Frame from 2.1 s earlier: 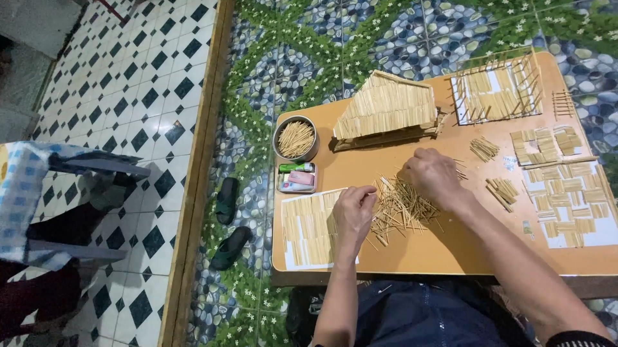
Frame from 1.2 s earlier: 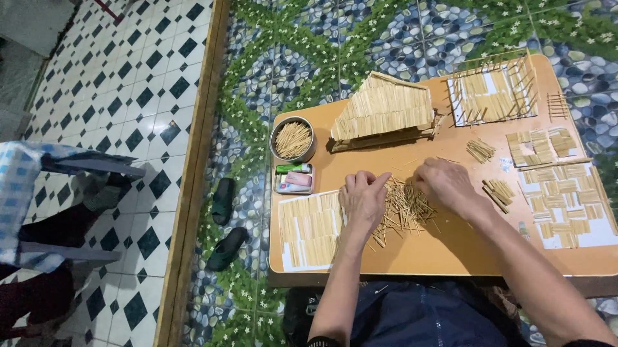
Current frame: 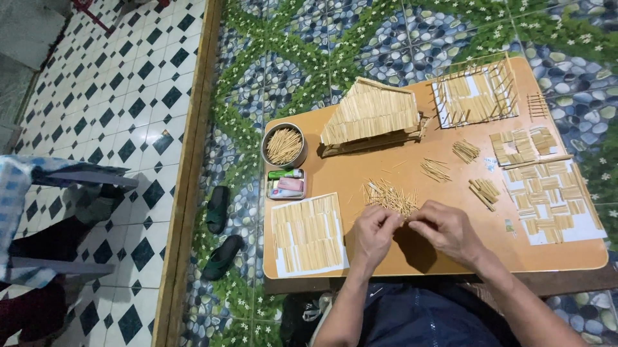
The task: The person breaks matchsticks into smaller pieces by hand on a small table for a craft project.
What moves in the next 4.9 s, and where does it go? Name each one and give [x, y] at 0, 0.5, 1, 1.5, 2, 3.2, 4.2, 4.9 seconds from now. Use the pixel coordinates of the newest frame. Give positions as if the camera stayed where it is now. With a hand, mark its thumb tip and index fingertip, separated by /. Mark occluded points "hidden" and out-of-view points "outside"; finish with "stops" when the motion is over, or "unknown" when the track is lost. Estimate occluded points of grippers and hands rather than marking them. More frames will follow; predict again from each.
loose heap of matchsticks: [390, 200] [390, 200] [378, 206] [385, 200] [385, 200] [388, 204] stops
thin matchstick: [404, 221] [430, 183] hidden hidden hidden hidden hidden hidden
thin matchstick: hidden hidden hidden hidden hidden hidden [409, 211] [394, 212]
left hand: [400, 215]/[401, 225] [367, 233]/[360, 220] [368, 230]/[364, 218] [383, 225]/[385, 227] [382, 221]/[384, 233] [382, 233]/[372, 220] [356, 242]/[354, 222] [385, 224]/[388, 206]
right hand: [410, 225]/[411, 225] [433, 193]/[432, 186] [402, 215]/[386, 220] [392, 230]/[392, 228] [394, 231]/[391, 230] [408, 221]/[407, 200] [415, 213]/[414, 212] [399, 217]/[402, 211]

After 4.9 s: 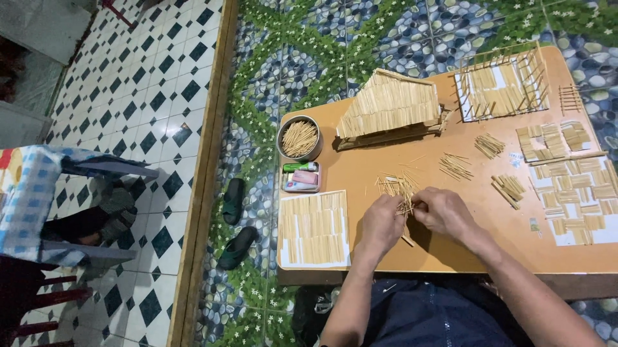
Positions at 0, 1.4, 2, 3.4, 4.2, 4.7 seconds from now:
left hand: [398, 220]/[403, 202] [406, 229]/[397, 219] [402, 237]/[397, 221] [415, 242]/[406, 223] stops
right hand: [414, 214]/[416, 207] [425, 176]/[426, 179] [466, 169]/[468, 171] [429, 188]/[433, 191] [424, 179]/[429, 183] [420, 179]/[428, 182]

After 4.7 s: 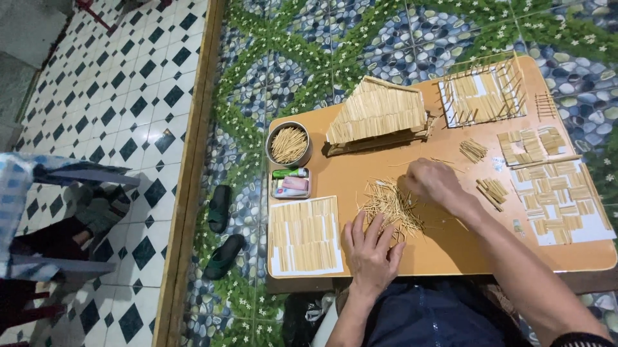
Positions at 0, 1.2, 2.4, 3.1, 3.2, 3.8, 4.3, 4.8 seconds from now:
thin matchstick: hidden hidden hidden [415, 175] [430, 171] [445, 169] hidden hidden
left hand: [401, 242]/[394, 225] [400, 242]/[393, 226] [410, 249]/[399, 222] [407, 244]/[397, 223] [403, 243]/[393, 224] [399, 239]/[389, 221] [383, 240]/[383, 224] [363, 232]/[364, 219]
right hand: [408, 180]/[416, 182] [426, 150]/[424, 146] [416, 183]/[415, 181] [423, 177]/[421, 175] [436, 182]/[432, 166] [456, 168]/[453, 163] [426, 214]/[425, 209] [419, 221]/[414, 214]

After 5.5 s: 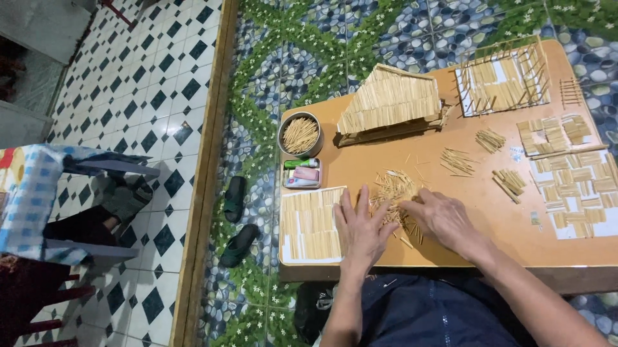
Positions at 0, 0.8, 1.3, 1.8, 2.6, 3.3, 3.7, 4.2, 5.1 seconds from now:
loose heap of matchsticks: [398, 199] [402, 201] [410, 194] stops
thin matchstick: hidden hidden hidden [428, 215] [398, 216] [411, 218] [443, 219] hidden hidden
left hand: [398, 223]/[390, 205] [401, 217]/[395, 197] [388, 212]/[385, 203] [390, 204]/[386, 203] [397, 218]/[396, 225] [398, 221]/[400, 217] [385, 238]/[383, 234] [387, 228]/[385, 227] [420, 220]/[414, 216]
right hand: [416, 209]/[403, 208] [421, 191]/[406, 188] [439, 216]/[434, 206] [440, 219]/[433, 214] [402, 221]/[398, 218] [424, 222]/[420, 228] [456, 227]/[452, 219] [435, 212]/[433, 213] [440, 210]/[449, 212]

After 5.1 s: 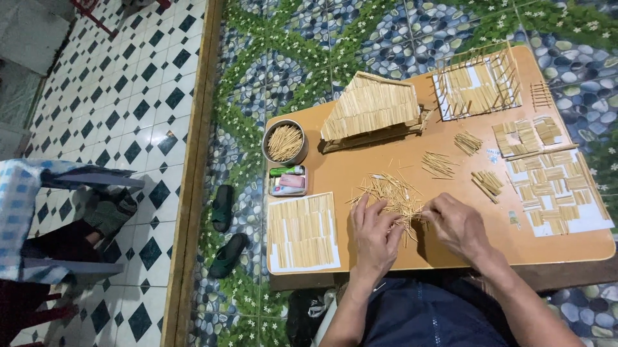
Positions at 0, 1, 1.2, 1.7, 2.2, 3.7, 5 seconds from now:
loose heap of matchsticks: [392, 199] [392, 199] [392, 199] [392, 199] [392, 199] [392, 199] [382, 209]
thin matchstick: [414, 215] [417, 216] [403, 218] [402, 219] [402, 221] [424, 164] hidden
left hand: [404, 224]/[399, 220] [392, 218]/[396, 218] [391, 219]/[395, 218] [392, 223]/[394, 220] [403, 227]/[403, 221] [375, 219]/[378, 214] [380, 222]/[377, 218]
right hand: [424, 213]/[433, 215] [427, 219]/[427, 217] [418, 217]/[408, 209] [418, 218]/[412, 217] [413, 220]/[409, 219] [430, 172]/[431, 169] [395, 198]/[393, 196]

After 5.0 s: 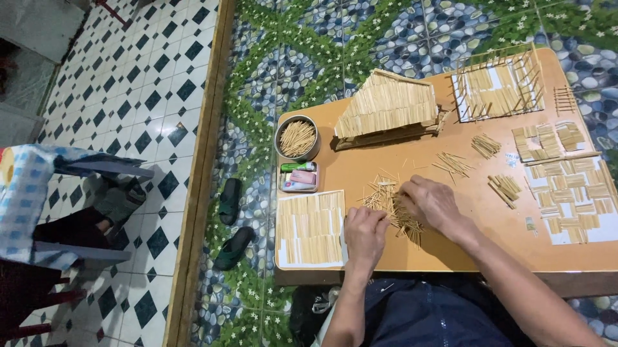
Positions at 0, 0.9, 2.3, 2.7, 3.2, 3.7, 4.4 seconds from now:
loose heap of matchsticks: [394, 206] [399, 207] [406, 202] [403, 201] stops
thin matchstick: hidden hidden [442, 214] [447, 216] [444, 214] [430, 223] [449, 215]
left hand: [389, 221]/[386, 216] [385, 216]/[381, 211] [420, 223]/[421, 209] [421, 226]/[423, 212] [425, 224]/[415, 207] [415, 228]/[410, 220] [435, 236]/[428, 223]
right hand: [405, 197]/[403, 195] [415, 199]/[412, 199] [453, 217]/[457, 218] [457, 228]/[456, 227] [452, 213]/[452, 215] [435, 222]/[439, 225] [456, 212]/[459, 216]

